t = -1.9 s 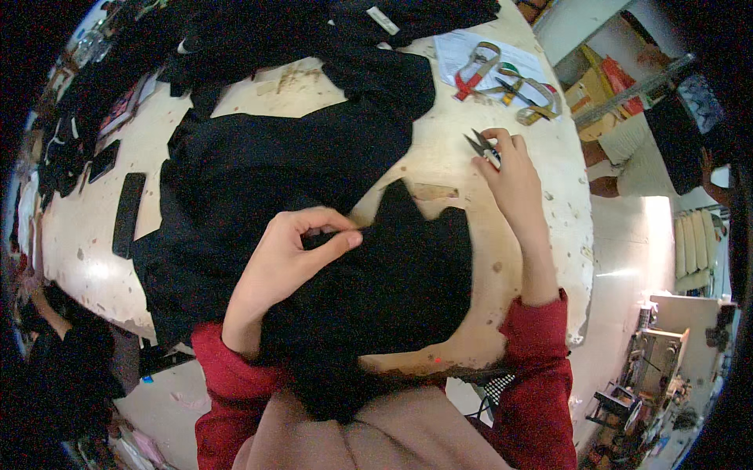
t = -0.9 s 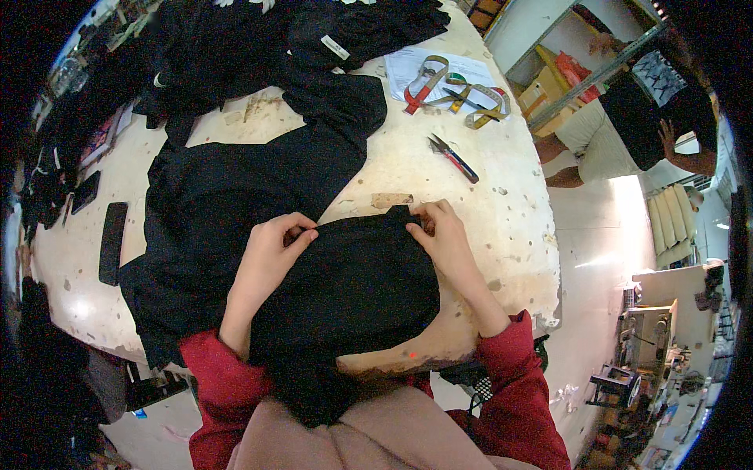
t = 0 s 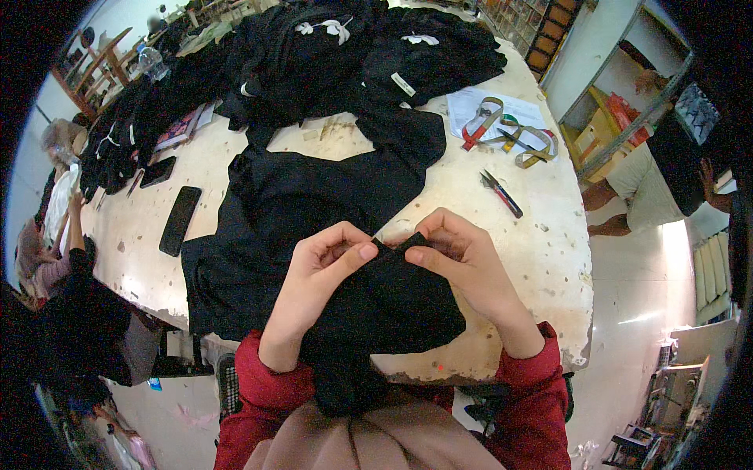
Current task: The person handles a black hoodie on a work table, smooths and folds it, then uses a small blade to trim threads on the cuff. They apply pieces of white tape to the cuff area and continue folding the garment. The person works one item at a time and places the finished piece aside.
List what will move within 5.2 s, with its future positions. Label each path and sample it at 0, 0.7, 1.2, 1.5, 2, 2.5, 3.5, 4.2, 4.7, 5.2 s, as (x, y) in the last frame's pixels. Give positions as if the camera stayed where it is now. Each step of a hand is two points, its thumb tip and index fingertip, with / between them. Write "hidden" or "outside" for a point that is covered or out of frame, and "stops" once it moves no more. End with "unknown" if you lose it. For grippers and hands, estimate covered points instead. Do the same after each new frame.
black hoodie: (312, 241) (333, 254) (321, 258) (316, 242) stops
roll of white masking tape: hidden (119, 211) (119, 211) (332, 120) (397, 202) (371, 276) (339, 265) (369, 225) (372, 238) (367, 224)
left hand: (375, 249)/(373, 251) (329, 242)/(329, 264) (335, 240)/(334, 250) (325, 135)/(325, 129) (380, 225)/(380, 223) (384, 325)/(391, 309) (376, 297)/(372, 278) (397, 257)/(396, 242) (393, 294)/(391, 248) (395, 268)/(393, 251)
right hand: (403, 266)/(417, 241) (477, 214)/(481, 178) (462, 222)/(461, 192) (478, 219)/(476, 198) (425, 221)/(426, 173) (372, 277)/(363, 275) (374, 277)/(374, 255) (404, 231)/(406, 219) (387, 288)/(399, 254) (392, 251)/(398, 228)

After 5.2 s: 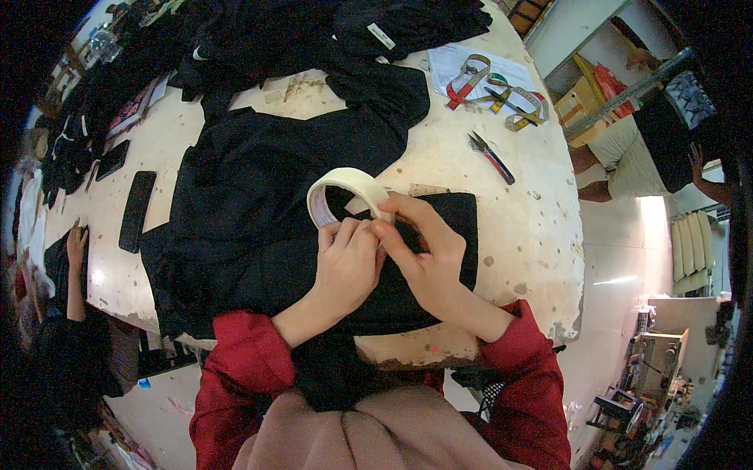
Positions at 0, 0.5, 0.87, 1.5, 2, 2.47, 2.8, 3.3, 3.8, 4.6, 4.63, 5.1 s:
black hoodie: (288, 223) (288, 223) (288, 223) (288, 223) (288, 223) (288, 223) (288, 223) (288, 223) (288, 223) (322, 254) (322, 254) (331, 257)
roll of white masking tape: (349, 204) (351, 206) (352, 204) (359, 190) (362, 194) (364, 194) (321, 195) (346, 217) (386, 139) stops
piece of white tape: hidden hidden hidden hidden hidden hidden (370, 216) (414, 206) (444, 200) (493, 241) (493, 241) (479, 246)
left hand: (379, 246)/(376, 227) (378, 243)/(373, 226) (379, 241)/(376, 226) (380, 230)/(371, 218) (378, 234)/(370, 219) (367, 230)/(373, 199) (340, 218)/(342, 207) (370, 257)/(368, 264) (398, 180)/(423, 164) (413, 251)/(418, 233) (413, 251)/(417, 234) (424, 235)/(427, 227)
right hand: (377, 231)/(384, 203) (379, 226)/(385, 205) (384, 219)/(392, 204) (401, 198)/(401, 181) (407, 184)/(406, 167) (401, 201)/(405, 188) (382, 228)/(395, 214) (430, 171)/(425, 167) (441, 197)/(442, 192) (489, 230)/(494, 215) (490, 231)/(495, 215) (479, 237)/(486, 226)

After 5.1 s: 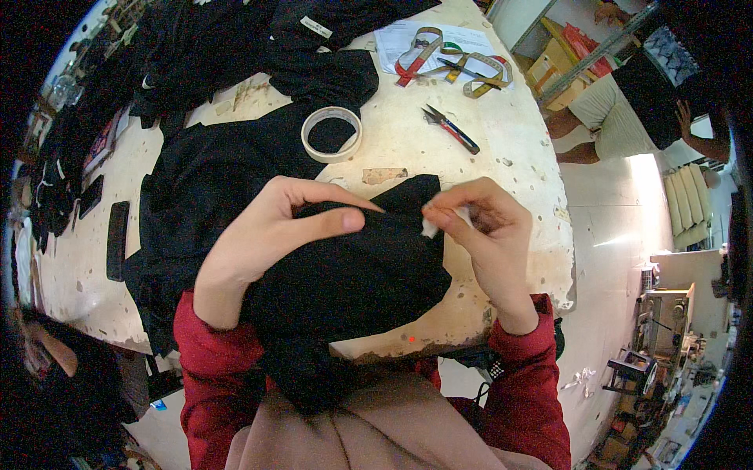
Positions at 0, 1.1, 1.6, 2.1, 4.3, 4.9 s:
black hoodie: (282, 258) (246, 242) (232, 245) (247, 267) (216, 287) (218, 290)
piece of white tape: (432, 226) (400, 208) (422, 205) (442, 300) (418, 281) (418, 281)
left hand: (362, 222)/(370, 213) (399, 228)/(393, 216) (359, 218)/(346, 207) (239, 317)/(239, 316) (195, 338)/(196, 330) (193, 345)/(194, 340)
right hand: (430, 216)/(436, 203) (411, 194)/(417, 177) (429, 192)/(435, 201) (457, 269)/(464, 273) (286, 325)/(291, 320) (421, 219)/(432, 230)

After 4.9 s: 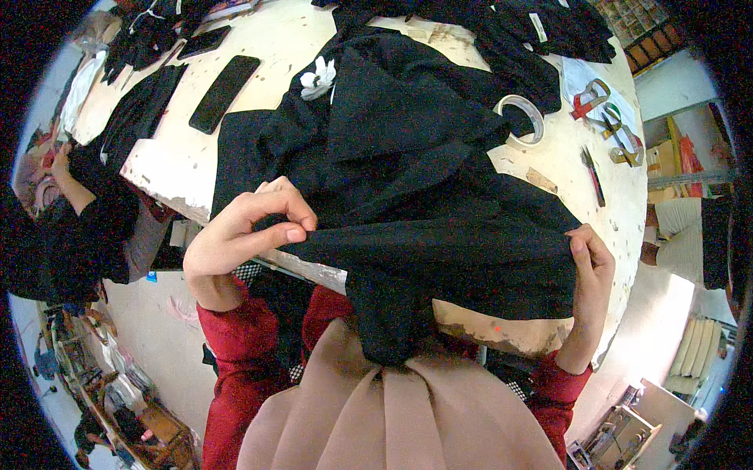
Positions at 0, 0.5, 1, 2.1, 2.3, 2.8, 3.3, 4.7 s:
black hoodie: (382, 194) (389, 190) (385, 185) (425, 181) (422, 173) (426, 197) (419, 193) (404, 195)
left hand: (303, 237)/(303, 232) (249, 220)/(238, 214) (265, 201)/(258, 195) (372, 220)/(387, 190) (408, 236)/(418, 217) (310, 206)/(335, 191) (490, 283)/(496, 295) (306, 199)/(319, 207)
right hand: (571, 236)/(569, 248) (506, 267)/(502, 254) (478, 199)/(478, 187) (484, 251)/(491, 233) (500, 259)/(515, 238) (514, 304)/(518, 298) (531, 257)/(537, 258) (591, 275)/(605, 267)

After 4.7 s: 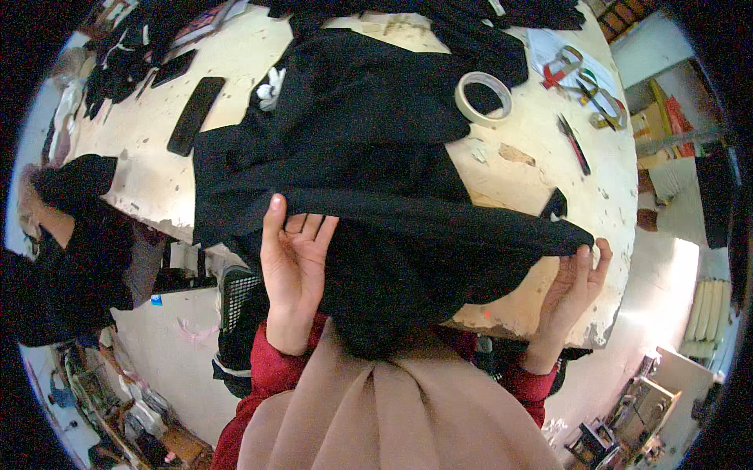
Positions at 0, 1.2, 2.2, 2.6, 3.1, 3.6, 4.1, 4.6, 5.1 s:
black hoodie: (359, 188) (367, 158) stops
roll of white masking tape: (484, 98) (478, 174) (465, 166) (463, 180) (459, 173) (459, 171) (462, 172) (455, 160) (455, 157)
left hand: (273, 206)/(287, 212) (481, 221)/(483, 207) (467, 208)/(477, 198) (464, 223)/(475, 214) (464, 214)/(474, 205) (466, 214)/(477, 205) (469, 214)/(480, 204) (466, 204)/(467, 190) (468, 191)/(457, 179)
right hand: (581, 247)/(596, 237) (525, 164)/(511, 145) (496, 188)/(518, 178) (482, 207)/(528, 186) (492, 196)/(513, 183) (498, 188)/(516, 174) (499, 189)/(514, 177) (505, 168)/(506, 151) (510, 176)/(511, 165)

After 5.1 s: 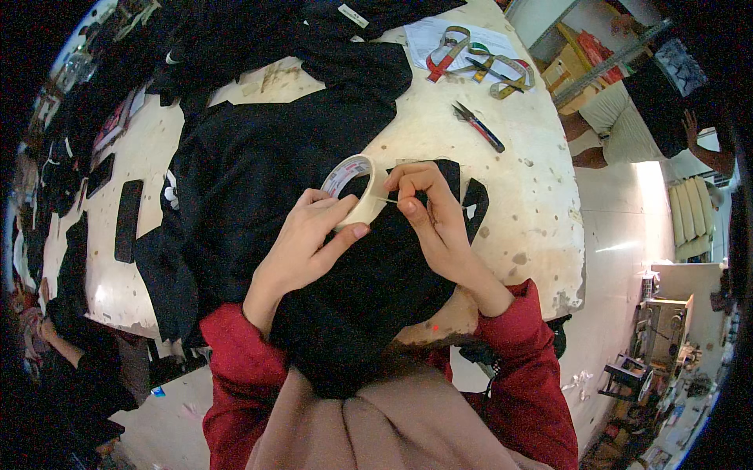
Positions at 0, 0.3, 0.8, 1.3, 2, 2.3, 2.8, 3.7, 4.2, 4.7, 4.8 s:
black hoodie: (274, 217) (274, 217) (274, 217) (274, 217) (274, 217) (274, 217) (274, 217) (287, 234) (308, 206) (283, 203) (296, 206)
roll of white masking tape: (354, 192) (348, 195) (350, 196) (345, 189) (316, 234) (327, 250) (427, 308) (523, 200) (523, 200) hidden hidden
piece of white tape: hidden hidden (376, 194) (382, 200) (381, 249) (397, 243) (488, 172) (417, 247) (504, 189) (572, 141) (581, 141)
left hand: (365, 228)/(354, 217) (363, 224)/(352, 217) (363, 218)/(353, 211) (362, 217)/(351, 210) (341, 257)/(336, 251) (359, 273)/(356, 265) (416, 354)/(433, 348) (204, 295)/(197, 274) (260, 291)/(244, 259) (151, 243)/(163, 211) (148, 274)/(155, 246)
right hand: (398, 199)/(396, 187) (381, 200)/(382, 184) (384, 198)/(381, 180) (374, 204)/(377, 185) (405, 249)/(405, 238) (366, 272)/(384, 208) (471, 171)/(468, 173) (428, 250)/(429, 215) (402, 261)/(441, 204) (552, 163)/(571, 134) (560, 168)/(584, 132)

